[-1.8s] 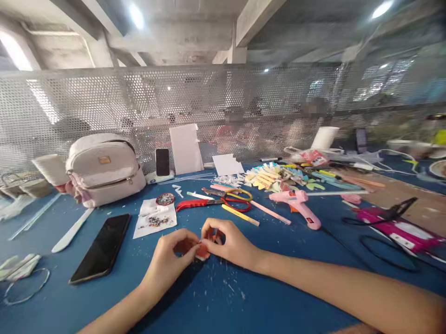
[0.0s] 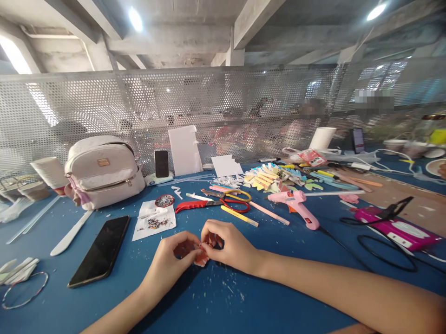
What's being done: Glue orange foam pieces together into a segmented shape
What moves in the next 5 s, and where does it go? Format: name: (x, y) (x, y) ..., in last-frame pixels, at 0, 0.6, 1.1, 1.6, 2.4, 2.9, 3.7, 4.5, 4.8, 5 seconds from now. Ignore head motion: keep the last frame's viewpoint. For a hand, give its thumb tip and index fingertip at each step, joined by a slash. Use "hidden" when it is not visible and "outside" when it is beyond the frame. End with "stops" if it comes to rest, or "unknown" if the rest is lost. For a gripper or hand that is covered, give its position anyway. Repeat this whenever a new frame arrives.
left hand: (203, 249)/(202, 250) (198, 245)/(197, 254) (196, 245)/(196, 258) (200, 251)/(199, 265) (201, 251)/(197, 267) stops

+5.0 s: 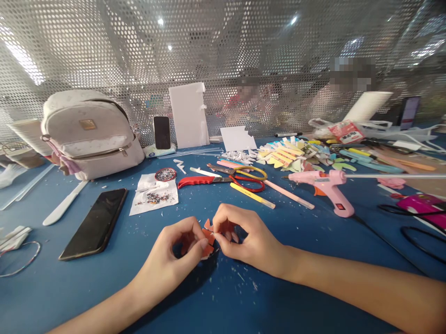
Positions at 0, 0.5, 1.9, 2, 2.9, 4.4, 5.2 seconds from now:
orange segmented foam shape: (207, 239) (207, 240) (206, 249) (206, 248) (206, 250) (208, 248) (207, 241)
left hand: (213, 235)/(203, 252) (213, 236)/(205, 251) (214, 234)/(205, 243) (213, 232)/(205, 241) (215, 228)/(208, 242) (214, 233)/(215, 245) (209, 225)/(204, 239)
right hand: (219, 236)/(220, 239) (217, 237)/(219, 240) (211, 232)/(213, 238) (210, 231)/(213, 237) (209, 230)/(219, 230) (211, 226)/(221, 229) (231, 221)/(228, 217)

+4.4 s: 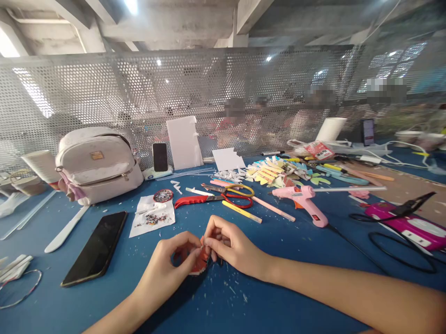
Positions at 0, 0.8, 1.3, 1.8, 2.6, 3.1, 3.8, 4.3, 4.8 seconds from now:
orange segmented foam shape: (200, 261) (199, 255) (199, 251) (198, 247) (197, 251) stops
pink hot glue gun: (302, 199) (302, 199) (302, 199) (287, 209) (246, 236) stops
left hand: (205, 246)/(206, 258) (200, 240)/(197, 253) (196, 244)/(196, 255) (192, 234)/(191, 247) (194, 238)/(193, 254) stops
right hand: (201, 240)/(210, 242) (217, 234)/(215, 231) (314, 210)/(315, 207) unknown

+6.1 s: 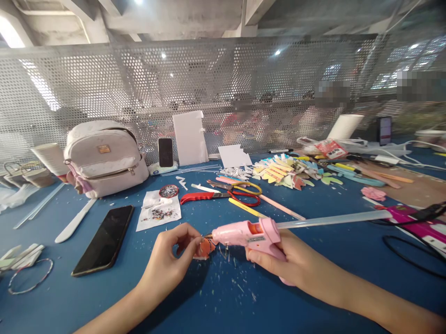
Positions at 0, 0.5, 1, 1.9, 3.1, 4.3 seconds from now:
pink hot glue gun: (260, 238) (260, 237) (260, 237) (261, 236) (264, 228) (305, 196)
left hand: (203, 234)/(203, 249) (201, 235)/(201, 250) (202, 236)/(202, 250) (202, 236)/(202, 251) (200, 230)/(197, 242) (199, 228)/(198, 240)
right hand: (242, 251)/(232, 246) (242, 251)/(232, 247) (241, 251)/(233, 249) (243, 249)/(233, 246) (249, 238)/(251, 252) (308, 266)/(296, 239)

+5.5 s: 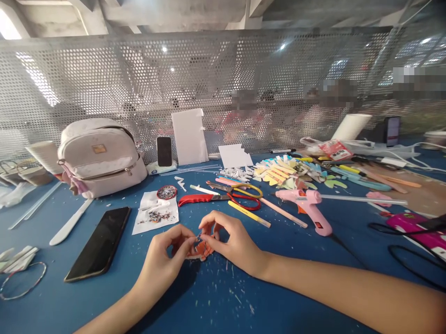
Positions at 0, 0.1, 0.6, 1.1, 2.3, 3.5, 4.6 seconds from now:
left hand: (196, 235)/(196, 248) (196, 235)/(196, 248) (196, 235)/(196, 247) (196, 236)/(198, 238) (194, 236)/(196, 237) (195, 235)/(195, 243) (195, 236)/(196, 243)

